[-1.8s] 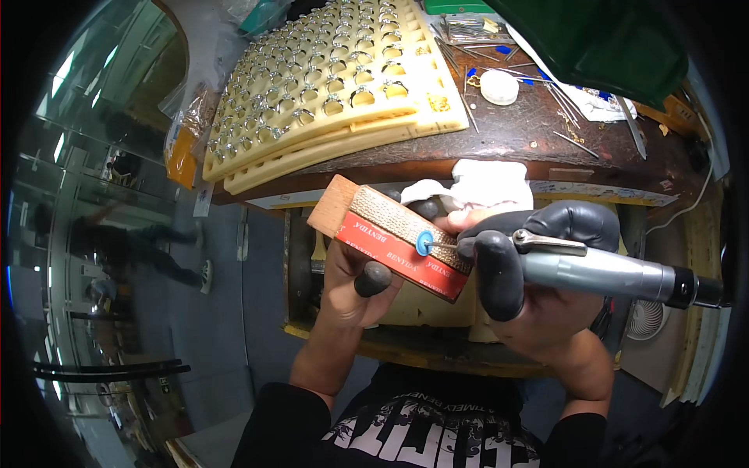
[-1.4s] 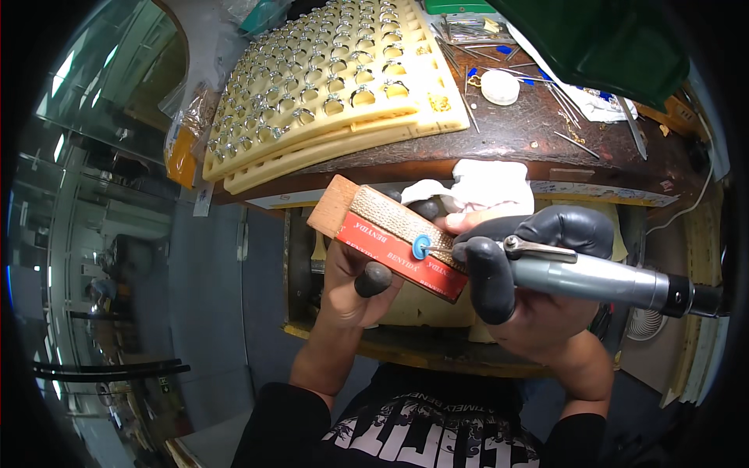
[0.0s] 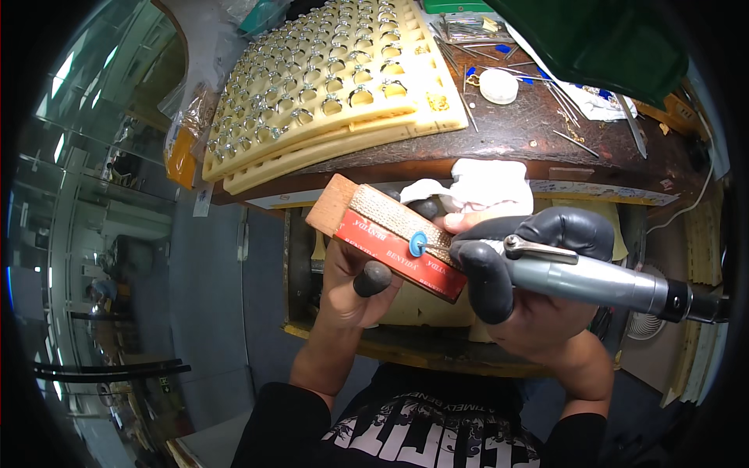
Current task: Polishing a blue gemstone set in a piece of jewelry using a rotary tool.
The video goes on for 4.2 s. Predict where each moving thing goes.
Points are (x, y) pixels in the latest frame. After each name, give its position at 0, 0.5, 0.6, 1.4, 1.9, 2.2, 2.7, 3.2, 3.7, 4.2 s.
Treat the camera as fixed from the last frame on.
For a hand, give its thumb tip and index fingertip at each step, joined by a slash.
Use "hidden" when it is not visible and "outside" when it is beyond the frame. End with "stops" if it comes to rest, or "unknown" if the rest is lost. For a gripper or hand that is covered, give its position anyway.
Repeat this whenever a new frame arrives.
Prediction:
right hand: (451, 261)/(451, 254) (454, 255)/(468, 257) (446, 258)/(463, 257) (443, 261)/(457, 257) (460, 250)/(472, 260) (456, 253)/(470, 260) (461, 246)/(476, 253) (459, 250)/(468, 251) (455, 245)/(472, 244) (449, 247)/(470, 245)

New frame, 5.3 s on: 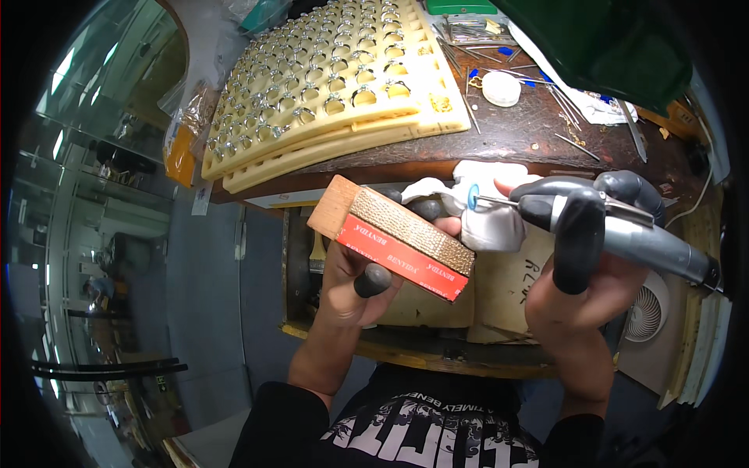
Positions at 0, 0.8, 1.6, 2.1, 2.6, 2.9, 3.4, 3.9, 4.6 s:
silver rotary tool with blue polishing wheel: (616, 234) (586, 267) (580, 272) (586, 270) (586, 271) (587, 270) (594, 268) (590, 272) (588, 272)
right hand: (543, 216)/(580, 178) (466, 248)/(476, 234) (453, 246)/(476, 245) (463, 244)/(488, 234) (473, 258)/(462, 237) (484, 236)/(476, 235) (486, 238)/(477, 235) (478, 261)/(467, 241) (475, 259)/(466, 234)

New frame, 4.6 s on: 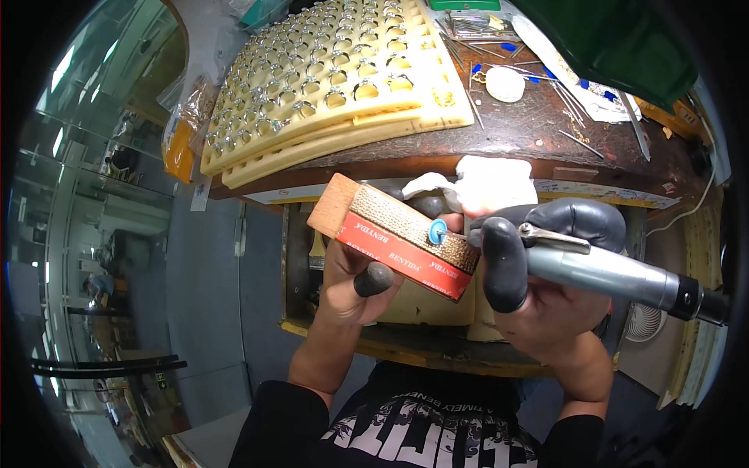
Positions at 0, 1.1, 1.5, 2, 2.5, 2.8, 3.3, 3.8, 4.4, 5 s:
right hand: (478, 255)/(469, 230) (484, 256)/(470, 222) (484, 262)/(468, 221) (483, 254)/(475, 222) (479, 265)/(466, 228) (476, 264)/(463, 227) (475, 263)/(461, 229) (474, 259)/(460, 236) (471, 258)/(461, 245) (470, 264)/(456, 241)

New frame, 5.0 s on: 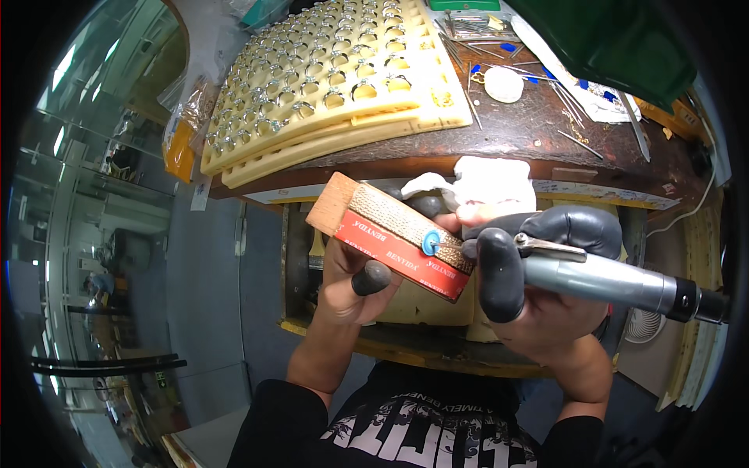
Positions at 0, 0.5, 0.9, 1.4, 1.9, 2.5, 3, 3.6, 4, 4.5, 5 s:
silver rotary tool with blue polishing wheel: (589, 276) (588, 276) (588, 275) (588, 278) (586, 279) (589, 279) (584, 281) (601, 266) (593, 268) stops
right hand: (467, 264)/(453, 241) (468, 260)/(449, 240) (467, 264)/(450, 248) (468, 262)/(456, 257) (464, 262)/(451, 250) (466, 255)/(459, 254) (461, 265)/(459, 262) (478, 251)/(473, 236) (479, 257)/(468, 234) (481, 254)/(466, 232) (483, 256)/(470, 220)

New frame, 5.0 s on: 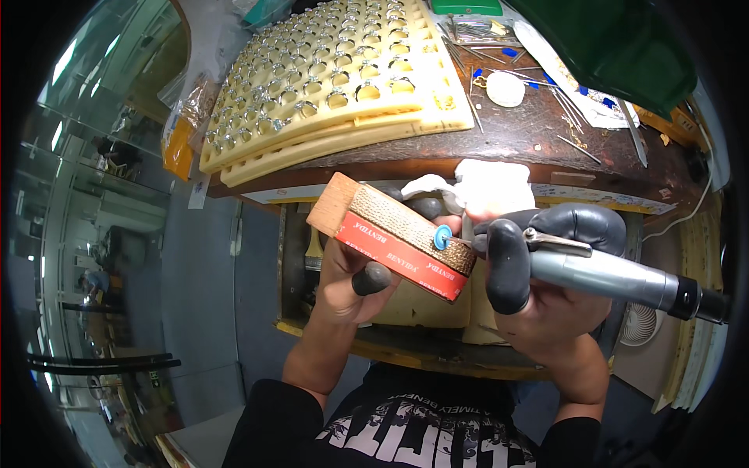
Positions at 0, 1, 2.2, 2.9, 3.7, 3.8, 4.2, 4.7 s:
right hand: (484, 258)/(472, 223) (479, 263)/(473, 231) (478, 261)/(474, 227) (479, 251)/(483, 227) (483, 264)/(461, 227) (484, 264)/(463, 227) (486, 234)/(491, 233) (486, 234)/(491, 235)

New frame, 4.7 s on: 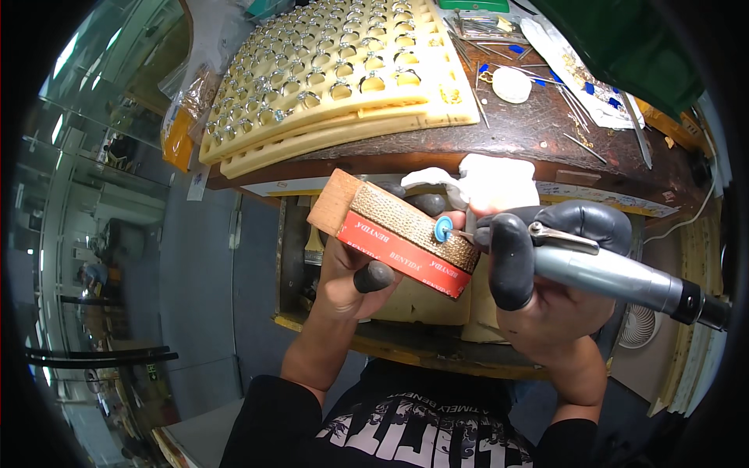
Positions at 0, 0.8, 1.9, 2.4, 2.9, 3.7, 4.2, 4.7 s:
right hand: (491, 230)/(496, 231) (488, 253)/(478, 227) (486, 239)/(495, 231) (485, 238)/(494, 229) (490, 239)/(499, 228) (479, 261)/(468, 230) (484, 266)/(478, 222) (477, 263)/(476, 230)

